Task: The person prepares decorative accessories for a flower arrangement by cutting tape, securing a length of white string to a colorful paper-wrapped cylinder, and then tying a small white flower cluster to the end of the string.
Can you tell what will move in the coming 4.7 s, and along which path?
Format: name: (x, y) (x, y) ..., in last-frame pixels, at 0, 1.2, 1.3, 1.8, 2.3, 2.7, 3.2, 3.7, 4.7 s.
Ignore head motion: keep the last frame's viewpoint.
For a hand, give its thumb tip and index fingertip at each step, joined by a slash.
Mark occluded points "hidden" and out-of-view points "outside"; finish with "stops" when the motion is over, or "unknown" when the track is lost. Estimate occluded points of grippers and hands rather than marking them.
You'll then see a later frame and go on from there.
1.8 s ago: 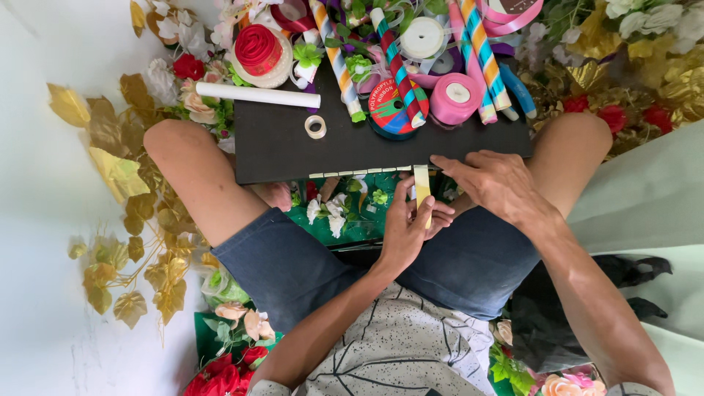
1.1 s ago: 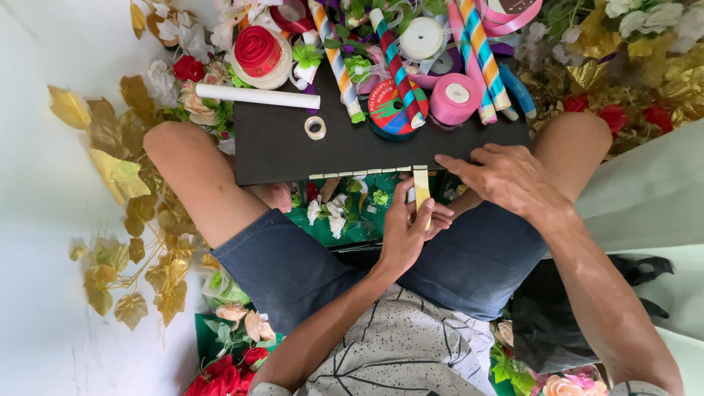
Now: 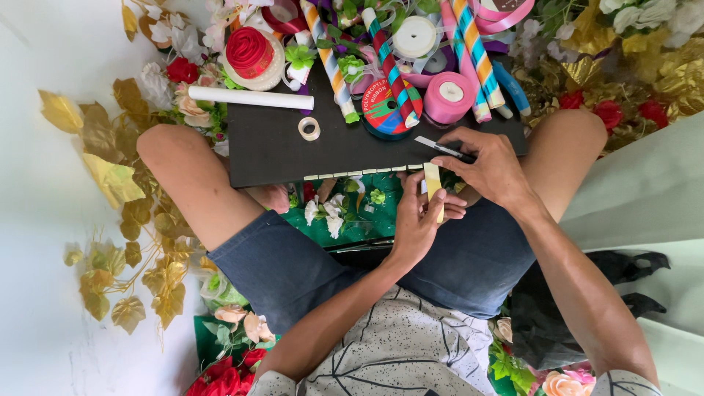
roll of yellowish tape: (435, 196) (435, 197) (435, 197) (434, 197) (441, 204) (455, 195) (452, 194) stops
black utility knife: (445, 150) (454, 163) (453, 165) (448, 165) (485, 162) (467, 150) (461, 148) (453, 143) (473, 157)
left hand: (439, 191)/(434, 171) (440, 194)/(435, 171) (440, 194)/(435, 172) (440, 195)/(436, 174) (451, 200)/(445, 186) (460, 190)/(455, 168) (456, 188)/(450, 166) stops
right hand: (438, 157)/(436, 141) (463, 164)/(450, 158) (465, 166)/(449, 159) (465, 169)/(447, 162) (478, 167)/(463, 147) (456, 158)/(452, 140) (450, 157)/(449, 139) (441, 158)/(451, 140) (478, 160)/(462, 151)

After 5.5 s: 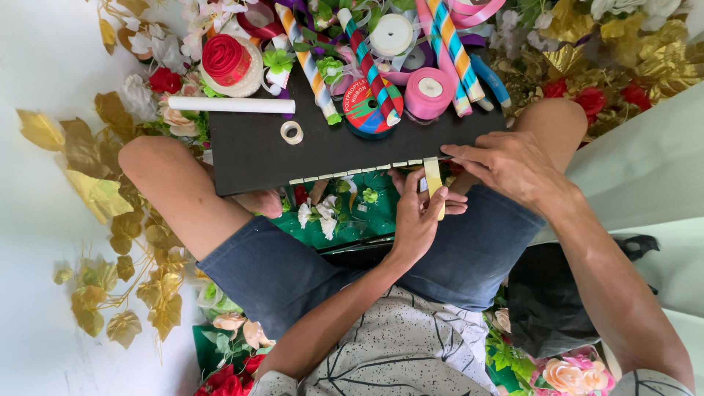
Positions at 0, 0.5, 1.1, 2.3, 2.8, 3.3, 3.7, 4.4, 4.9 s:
roll of yellowish tape: (436, 192) (440, 199) (296, 223) (287, 215) (287, 215) (286, 215) (288, 214) (287, 215) (278, 222)
black utility knife: (451, 158) (455, 158) (358, 161) (282, 163) (280, 162) (273, 163) (289, 186) (292, 180) (295, 175)
left hand: (440, 190)/(436, 167) (452, 196)/(445, 181) (297, 216)/(298, 200) (286, 207)/(290, 192) (287, 207)/(291, 192) (286, 209)/(289, 193) (288, 210)/(290, 192) (286, 209)/(288, 191) (276, 217)/(276, 197)
right hand: (461, 160)/(445, 157) (471, 163)/(453, 145) (349, 173)/(345, 167) (286, 177)/(286, 170) (278, 178)/(287, 167) (265, 176)/(286, 164) (307, 180)/(289, 179) (314, 183)/(295, 180) (304, 179)/(289, 172)

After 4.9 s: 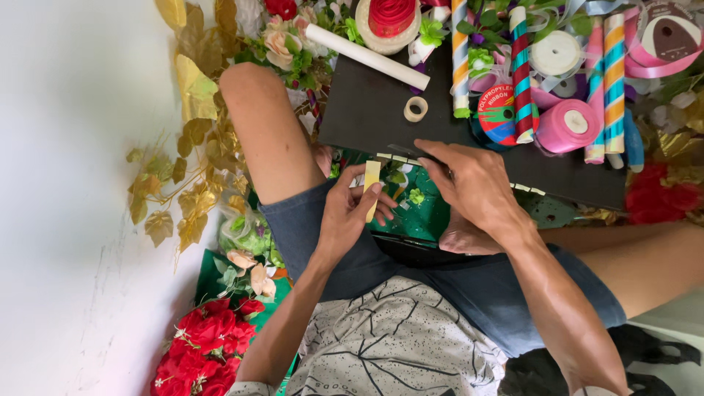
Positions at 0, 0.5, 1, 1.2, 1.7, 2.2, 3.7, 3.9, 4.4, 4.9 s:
roll of yellowish tape: (371, 191) (366, 184) (365, 183) (364, 182) (364, 183) (364, 185) (364, 186) (364, 187) (342, 152) (362, 89)
black utility knife: (416, 154) (389, 137) (382, 134) (380, 134) (378, 131) (376, 124) hidden hidden (463, 156) (435, 145)
left hand: (375, 186)/(376, 166) (371, 175)/(373, 157) (370, 174)/(371, 157) (370, 175)/(371, 157) (370, 174)/(372, 159) (369, 181)/(372, 167) (367, 183)/(371, 165) (367, 183)/(371, 163) (359, 176)/(359, 143) (376, 124)/(398, 87)
right hand: (424, 161)/(411, 149) (390, 145)/(388, 136) (381, 149)/(388, 137) (377, 145)/(390, 132) (364, 151)/(394, 136) (365, 151)/(390, 129) (401, 164)/(385, 153) (402, 164)/(383, 150) (470, 164)/(463, 162) (469, 163)/(440, 134)

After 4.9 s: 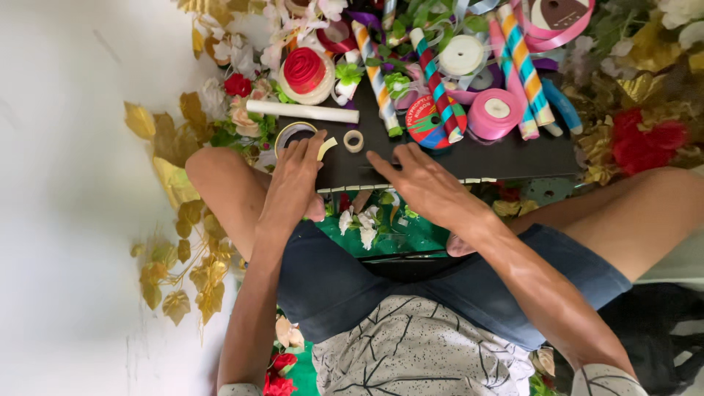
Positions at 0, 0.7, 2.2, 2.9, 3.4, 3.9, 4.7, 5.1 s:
white paper tube: (303, 111) (306, 112) (349, 332) (348, 333) (388, 148) (369, 147) stops
red and teal striped tube: (436, 86) (436, 86) (436, 86) (436, 86) (436, 86) (433, 73) (349, 265) (320, 281)
left hand: (320, 167)/(324, 132) (344, 115)/(354, 112) (312, 272)/(310, 303) (311, 261)/(312, 293) (331, 221)/(326, 191) (316, 242)/(321, 230) (332, 233)/(344, 223) (306, 247)/(316, 238)
right hand: (409, 175)/(374, 158) (431, 220)/(419, 212) (361, 336)/(372, 331) (365, 315)/(383, 313) (395, 156)/(415, 155) (432, 102)/(459, 90) (370, 277)/(369, 269) (505, 57)/(503, 33)

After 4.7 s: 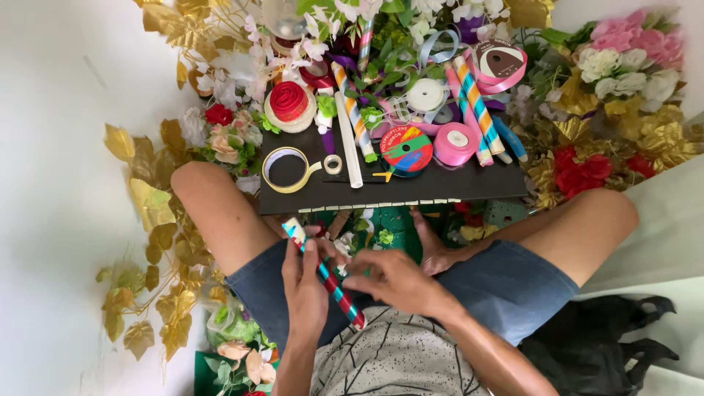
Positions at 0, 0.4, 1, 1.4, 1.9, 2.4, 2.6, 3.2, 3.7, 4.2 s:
red and teal striped tube: (324, 274) (296, 292) (301, 293) (304, 292) (325, 267) (389, 138) (381, 125) (263, 127) (82, 224) hidden
thin white ribbon from a spool: (425, 95) (425, 95) (428, 64) (418, 65) (437, 89) (466, 50) (474, 41) (393, 41) (206, 55) hidden
left hand: (309, 241)/(320, 233) (283, 257)/(294, 249) (293, 257)/(302, 252) (299, 256)/(308, 250) (332, 227)/(338, 227) (400, 144)/(390, 135) (394, 133)/(383, 144) (299, 80)/(326, 92) outside/(106, 131) unknown
right hand: (345, 283)/(344, 276) (460, 93)/(456, 74) (445, 34)/(442, 40) (428, 55)/(430, 56) (450, 75)/(446, 69) (497, 19)/(500, 16) outside/(525, 6) (496, 9)/outside (449, 48)/(440, 43) (492, 64)/(472, 73)

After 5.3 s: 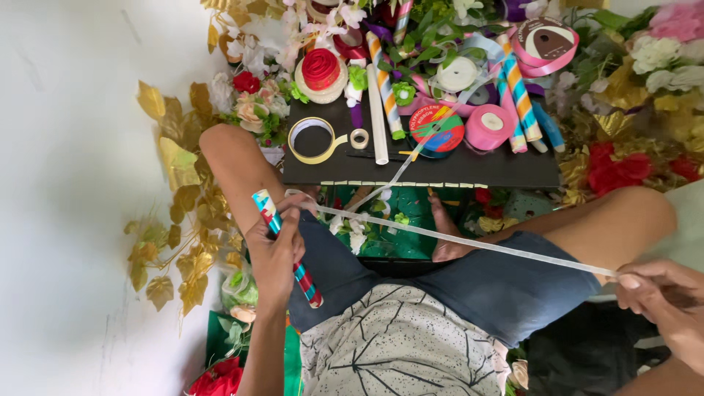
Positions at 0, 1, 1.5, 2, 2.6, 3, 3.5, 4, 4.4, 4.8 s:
red and teal striped tube: (288, 250) (303, 220) (429, 272) (430, 269) (430, 269) (431, 269) (430, 272) (429, 272) (422, 273) (411, 273)
thin white ribbon from a spool: (429, 233) (453, 239) (400, 180) stops
left hand: (294, 208)/(308, 199) (272, 190)/(299, 179) (430, 239)/(436, 205) (422, 238)/(433, 205) (427, 233)/(433, 200) (429, 236)/(436, 201) (427, 232)/(435, 207) (424, 231)/(433, 207) (414, 236)/(422, 212) (396, 237)/(404, 217)
right hand: (623, 271)/(616, 286) (496, 290)/(494, 286) (448, 259)/(442, 254) (443, 236)/(434, 230) (442, 232)/(432, 226) (439, 227)/(433, 223) (440, 227)/(433, 225) (439, 227)/(434, 226) (452, 214)/(447, 215) (495, 182)/(486, 189)

